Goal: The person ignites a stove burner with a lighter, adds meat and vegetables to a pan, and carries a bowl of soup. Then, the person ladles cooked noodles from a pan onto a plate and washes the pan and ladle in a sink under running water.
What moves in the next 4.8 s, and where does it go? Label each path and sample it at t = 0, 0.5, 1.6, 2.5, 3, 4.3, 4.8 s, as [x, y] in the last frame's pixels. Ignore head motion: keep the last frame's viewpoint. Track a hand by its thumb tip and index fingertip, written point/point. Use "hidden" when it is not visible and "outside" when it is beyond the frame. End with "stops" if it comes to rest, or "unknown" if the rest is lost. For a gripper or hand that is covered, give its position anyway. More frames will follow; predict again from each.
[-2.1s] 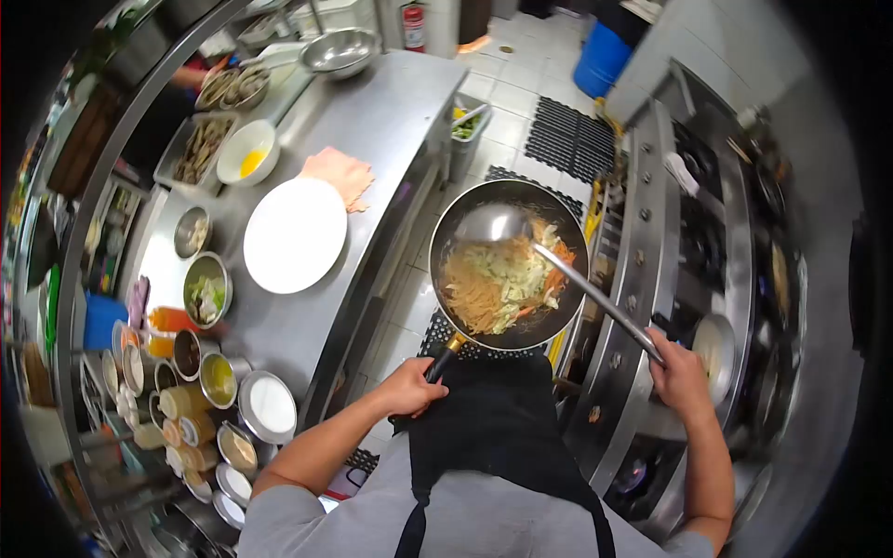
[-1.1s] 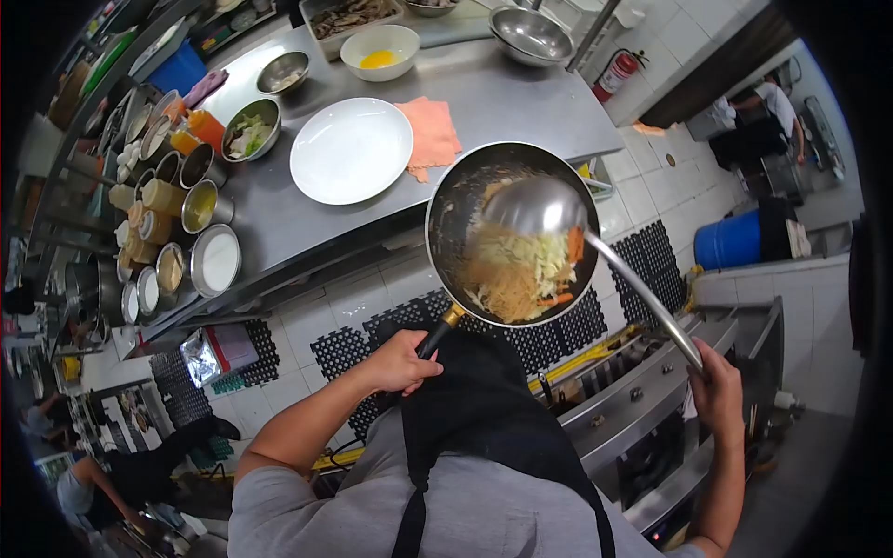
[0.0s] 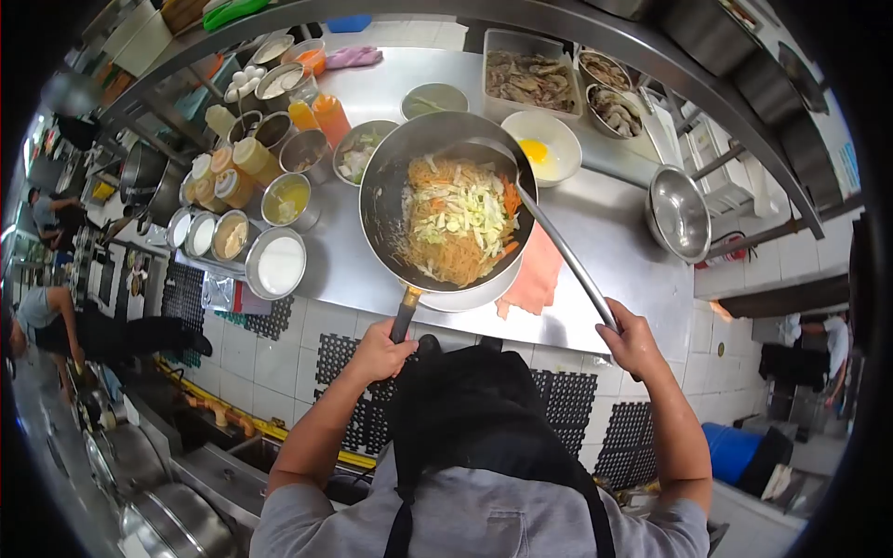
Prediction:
red frying pan with black interior: [448, 202] [448, 201] [452, 193] [432, 178] [446, 181] [356, 174] [252, 277]
long steel ladle with wooden grip: [541, 220] [526, 225] [510, 237] [540, 225] [524, 247] [545, 225] [478, 241]
stir-fried noodles with vegetables: [459, 218] [453, 227] [460, 263] [455, 256] stops
left hand: [416, 344]/[405, 344] [415, 332]/[406, 331] [382, 312]/[371, 306] [350, 293]/[341, 288] [343, 284]/[335, 278] [384, 331]/[374, 341] [366, 390]/[362, 402]
right hand: [602, 330]/[607, 304] [607, 327]/[605, 304] [637, 305]/[619, 268] [632, 310]/[624, 278] [616, 323]/[608, 298] [645, 314]/[636, 287] [599, 281]/[585, 260]

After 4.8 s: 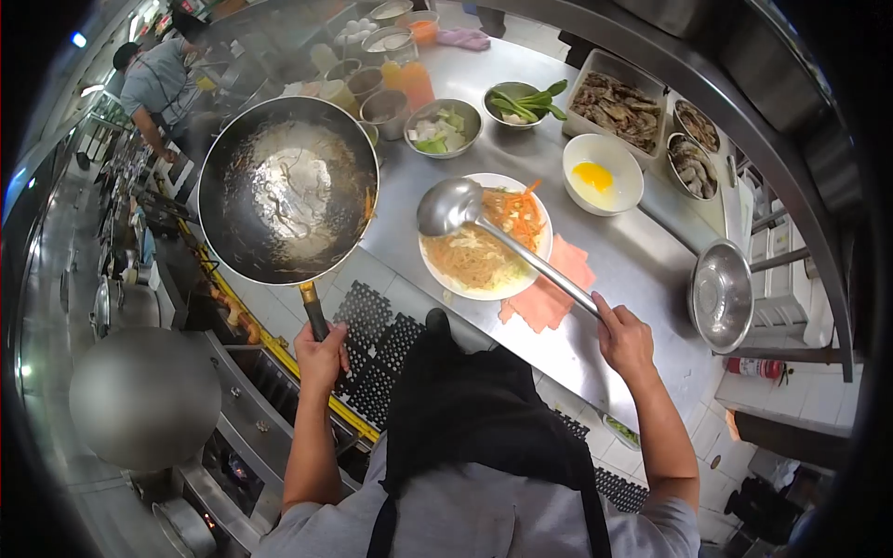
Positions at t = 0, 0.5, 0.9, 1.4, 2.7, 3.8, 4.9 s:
red frying pan with black interior: [289, 191] [272, 227] [272, 242] [290, 261] [248, 309] [253, 296] [249, 303]
long steel ladle with wooden grip: [502, 237] [514, 244] [495, 252] [382, 279] [284, 345] [289, 329] [285, 335]
left hand: [342, 324]/[334, 333] [321, 344]/[314, 352] [298, 356]/[290, 361] [306, 371]/[298, 374] [289, 403]/[284, 411] [292, 388]/[287, 394] [288, 393]/[284, 400]
right hand: [606, 325]/[598, 296] [621, 328]/[608, 304] [577, 358]/[570, 330] [409, 421]/[408, 399] [485, 221]/[494, 212] [772, 32]/[774, 39] [518, 136]/[521, 124]

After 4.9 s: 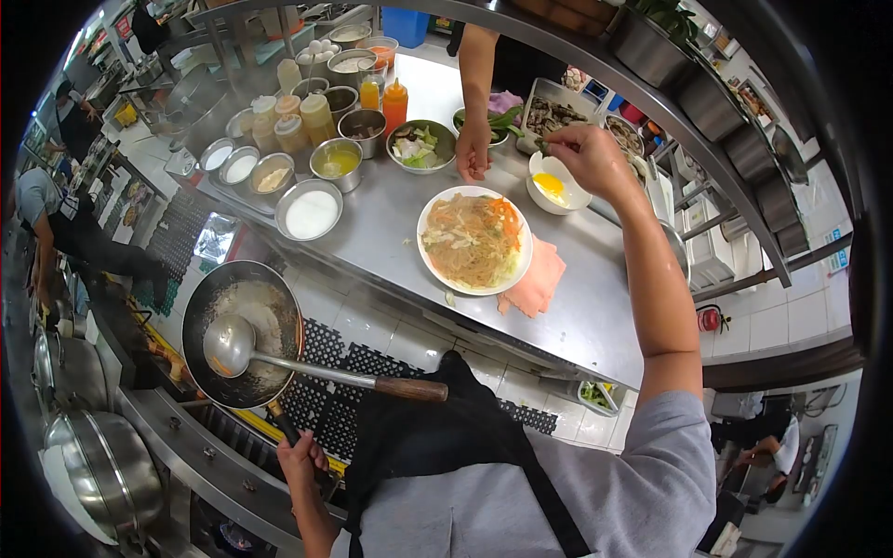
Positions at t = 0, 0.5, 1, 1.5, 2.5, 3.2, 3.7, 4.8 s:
red frying pan with black interior: [243, 335] [245, 336] [259, 331] [335, 341] [676, 402] [715, 482] [697, 539] outside
long steel ladle with wooden grip: [290, 365] [295, 371] [297, 376] [375, 403] [666, 433] [712, 498] [690, 544] outside
pinch of chopped green garnish: [544, 145] [541, 136] [483, 231] [483, 231] hidden hidden hidden hidden
small piece of carrot: hidden hidden hidden hidden [681, 388] [734, 476] [706, 527] outside
left hand: [308, 430]/[304, 440] [310, 435]/[304, 445] [303, 442]/[296, 449] [368, 471]/[358, 476] [631, 457]/[628, 454] [690, 481]/[692, 475] [697, 513]/[700, 508] outside
right hand: [554, 148]/[550, 140] [551, 149]/[543, 132] [501, 248]/[509, 230] [525, 465]/[529, 460] [555, 520]/[552, 524] [680, 528]/[678, 523] outside outside

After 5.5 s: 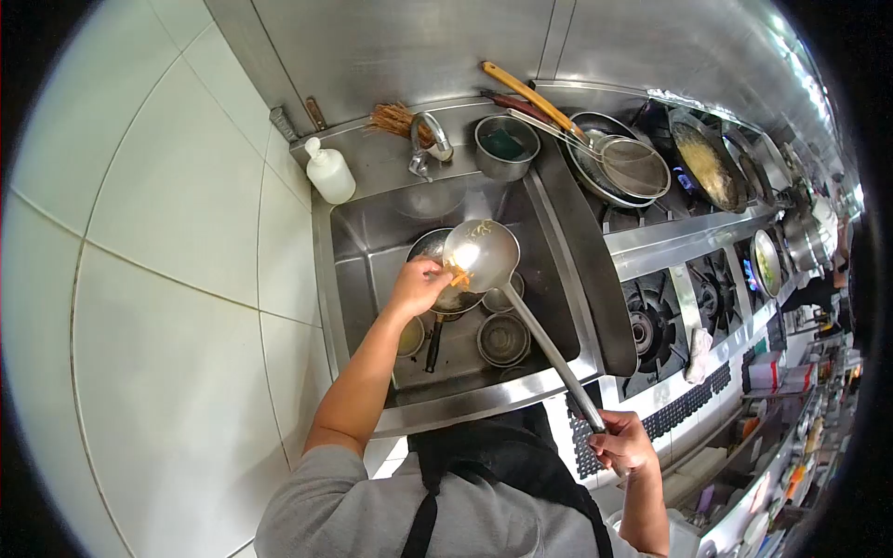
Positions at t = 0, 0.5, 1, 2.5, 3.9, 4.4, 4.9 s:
long steel ladle with wooden grip: [523, 311] [523, 310] [516, 310] [481, 261] [440, 282] [462, 272] [430, 272]
dark green scouring pad: [505, 144] [505, 144] [505, 144] [505, 144] [491, 147] [464, 165] [430, 238]
small piece of carrot: [458, 278] [442, 356] hidden hidden hidden hidden hidden
left hand: [448, 273]/[441, 273] [423, 346]/[451, 348] [400, 171]/[421, 177] [452, 172]/[452, 185] [454, 338]/[443, 352] [471, 326]/[461, 334] [418, 345]/[409, 345]
right hand: [592, 442]/[583, 422] [587, 419]/[578, 409] [571, 387]/[564, 386] [524, 346]/[520, 344] [500, 147]/[500, 138] [471, 174]/[473, 160] [447, 234]/[434, 235]

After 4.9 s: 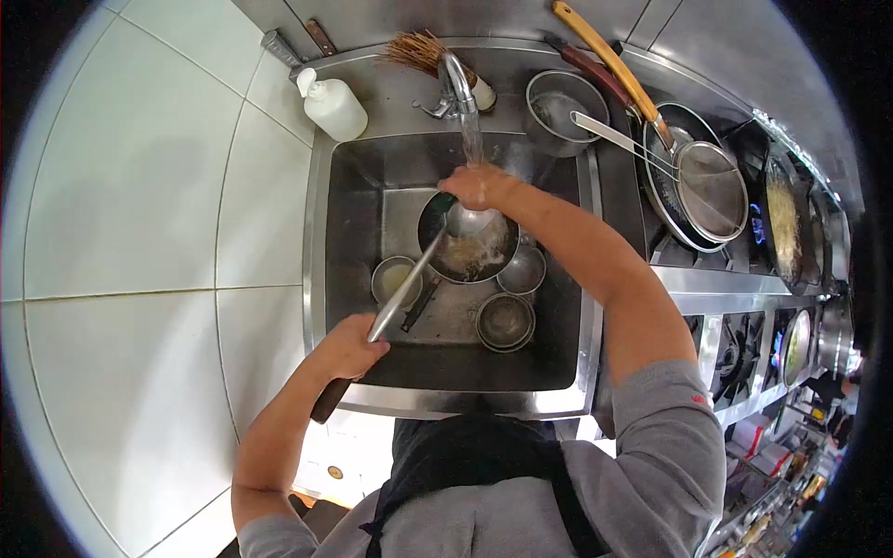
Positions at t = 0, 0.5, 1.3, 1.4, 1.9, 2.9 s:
long steel ladle with wooden grip: [423, 261] [441, 240] [437, 241] [450, 245] [464, 262] [425, 246]
dark green scouring pad: [442, 204] [485, 181] [484, 180] [459, 203] [459, 244] [488, 193]
left hand: [387, 348]/[377, 345] [425, 341]/[414, 335] [425, 346]/[415, 338] [448, 343]/[439, 337] [447, 360]/[433, 366] [411, 340]/[396, 345]
right hand: [462, 206]/[448, 203] [482, 178]/[477, 173] [476, 167]/[462, 169] [471, 187]/[453, 189] [473, 220]/[455, 243] [488, 164]/[480, 188]

